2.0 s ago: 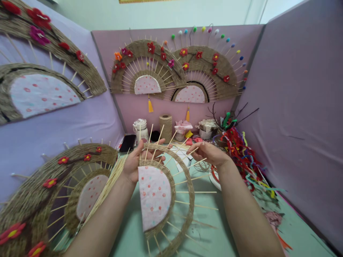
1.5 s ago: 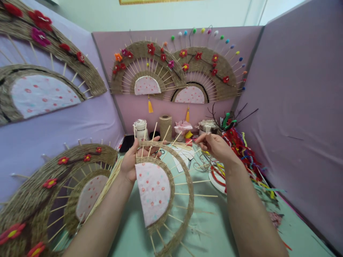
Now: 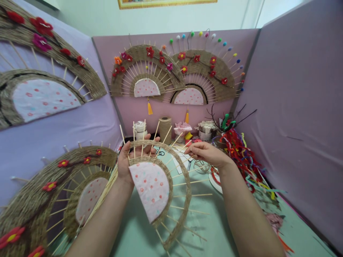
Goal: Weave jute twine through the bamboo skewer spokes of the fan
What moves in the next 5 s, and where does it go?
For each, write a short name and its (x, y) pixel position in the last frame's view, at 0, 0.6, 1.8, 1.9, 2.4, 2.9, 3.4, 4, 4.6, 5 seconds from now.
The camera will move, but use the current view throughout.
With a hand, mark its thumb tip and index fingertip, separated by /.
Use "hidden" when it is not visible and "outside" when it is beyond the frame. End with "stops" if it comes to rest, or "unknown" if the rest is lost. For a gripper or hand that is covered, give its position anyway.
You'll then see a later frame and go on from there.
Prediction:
unfinished skewer and jute fan: (164, 186) (160, 181) (166, 164) (166, 163) (165, 161) (157, 155) (152, 152) (152, 149) (152, 144) (145, 140)
strand of jute twine: (187, 148) (189, 143) (190, 146) (189, 145) (193, 144) (194, 142) (192, 142) (183, 147) (185, 144) (189, 140)
left hand: (132, 141)/(148, 134) (124, 139)/(140, 132) (148, 147)/(148, 144) (151, 149)/(148, 144) (150, 149)/(144, 141) (142, 146)/(136, 139) (138, 144)/(131, 138) (135, 143)/(131, 138) (152, 152)/(152, 144) (146, 149)/(145, 140)
right hand: (190, 148)/(186, 154) (193, 137)/(190, 142) (190, 143)/(190, 147) (190, 143)/(190, 147) (195, 140)/(190, 148) (194, 138)/(192, 145) (193, 139)/(194, 144) (184, 146)/(181, 151) (186, 142)/(184, 148) (192, 139)/(189, 143)

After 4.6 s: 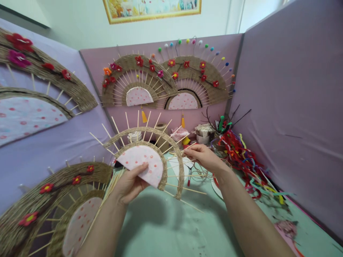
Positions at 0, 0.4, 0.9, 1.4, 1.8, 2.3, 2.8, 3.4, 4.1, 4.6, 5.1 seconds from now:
unfinished skewer and jute fan: (148, 155) (140, 151) (130, 147) (121, 144) (115, 144) (127, 129) (154, 157) (157, 166) (155, 170) (152, 168) (156, 167)
strand of jute twine: (183, 152) (186, 147) (188, 147) (171, 157) (178, 154) (192, 147) (197, 186) (196, 197) (188, 197) (187, 195) (193, 195)
left hand: (149, 165)/(148, 156) (142, 162)/(140, 152) (132, 160)/(131, 150) (125, 159)/(124, 150) (122, 157)/(117, 147) (131, 146)/(127, 136) (157, 167)/(153, 158) (180, 180)/(179, 171) (176, 182)/(182, 181) (176, 183)/(179, 182) (176, 186)/(180, 182)
right hand: (184, 150)/(183, 156) (189, 147)/(187, 150) (190, 143)/(188, 150) (180, 152)/(174, 160) (180, 156)/(178, 157) (208, 150)/(193, 152) (203, 180)/(195, 184) (197, 187)/(192, 199) (188, 191)/(188, 204) (188, 196)/(188, 205) (195, 193)/(197, 199)

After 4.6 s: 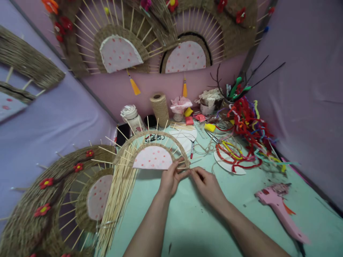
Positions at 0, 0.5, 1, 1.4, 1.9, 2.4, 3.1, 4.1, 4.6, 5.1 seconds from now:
unfinished skewer and jute fan: (153, 148) (157, 146) (157, 147) (152, 146) (162, 152) (159, 152) (156, 152) (165, 156) (166, 158) (165, 160)
strand of jute twine: (190, 171) (195, 169) (195, 169) (197, 170) (197, 172) (194, 174) (195, 177) (194, 173) (200, 170) (201, 170)
left hand: (179, 161)/(182, 159) (180, 162)/(183, 158) (180, 164)/(180, 153) (173, 163)/(172, 150) (175, 172)/(178, 160) (171, 173)/(178, 167) (169, 175)/(175, 168) (173, 184)/(183, 169) (168, 184)/(178, 178) (160, 187)/(169, 183)
right hand: (192, 171)/(191, 178) (198, 167)/(200, 171) (198, 167)/(201, 172) (201, 170)/(199, 172) (200, 169)/(204, 174) (198, 172)/(201, 176) (198, 174)/(200, 176) (197, 171)/(199, 176) (203, 168)/(206, 171) (205, 168)/(207, 171)

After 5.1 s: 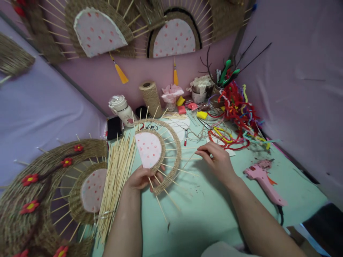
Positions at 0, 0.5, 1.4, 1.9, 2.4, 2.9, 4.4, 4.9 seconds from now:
unfinished skewer and jute fan: (158, 148) (163, 149) (166, 147) (158, 146) (158, 151) (164, 155) (161, 156) (178, 161)
strand of jute twine: (194, 153) (194, 151) (195, 153) (194, 156) (198, 154) (194, 155) (205, 150) (208, 145)
left hand: (154, 174)/(163, 170) (158, 179)/(169, 174) (161, 174)/(169, 166) (150, 172)/(157, 164) (145, 174)/(156, 158) (146, 171)/(162, 159) (141, 160)/(157, 158) (161, 169)/(179, 169)
right hand: (197, 151)/(199, 154) (197, 149)/(199, 153) (198, 150)/(202, 155) (197, 155)/(201, 157) (201, 151)/(203, 154) (197, 152)/(203, 158) (209, 147)/(210, 150) (209, 145)/(207, 140)

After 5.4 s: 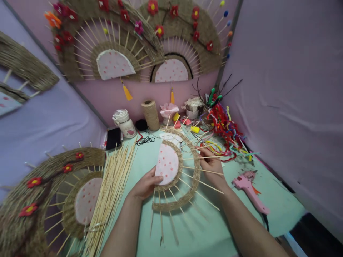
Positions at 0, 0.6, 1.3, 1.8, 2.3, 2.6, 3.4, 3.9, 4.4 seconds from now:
unfinished skewer and jute fan: (176, 168) (156, 149) (147, 150) (145, 151) (144, 153) (144, 154) (154, 156) (154, 157) (150, 159)
strand of jute twine: (199, 150) (177, 121) (177, 125) (179, 127) (177, 129) (180, 129) (179, 128) (184, 123) (187, 122)
left hand: (163, 178)/(167, 164) (145, 147)/(145, 136) (136, 152)/(136, 136) (136, 151)/(133, 134) (134, 149)/(131, 133) (130, 143)/(130, 134) (140, 143)/(140, 133) (143, 146)/(144, 137) (140, 147)/(142, 137)
right hand: (196, 154)/(193, 148) (175, 125)/(170, 125) (178, 121)/(183, 125) (181, 123)/(185, 126) (178, 125)/(182, 127) (181, 126)/(184, 128) (180, 127)/(180, 129) (184, 120)/(188, 117) (189, 119)/(192, 116)

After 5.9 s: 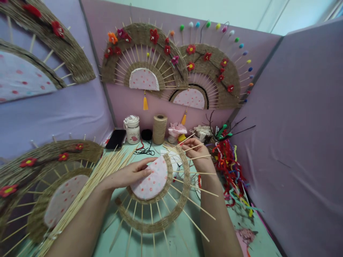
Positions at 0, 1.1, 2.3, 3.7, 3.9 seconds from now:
unfinished skewer and jute fan: (159, 188) (153, 187) (155, 192) (120, 200) (93, 199)
strand of jute twine: (182, 146) (188, 146) (176, 149) (182, 148) (206, 150)
left hand: (152, 170)/(157, 159) (158, 162)/(163, 154) (158, 166)/(165, 159) (113, 137)/(114, 138) (71, 133)/(71, 136)
right hand: (182, 146)/(185, 144) (188, 153)/(189, 146) (177, 148)/(179, 144) (183, 150)/(182, 147) (209, 144)/(209, 145)

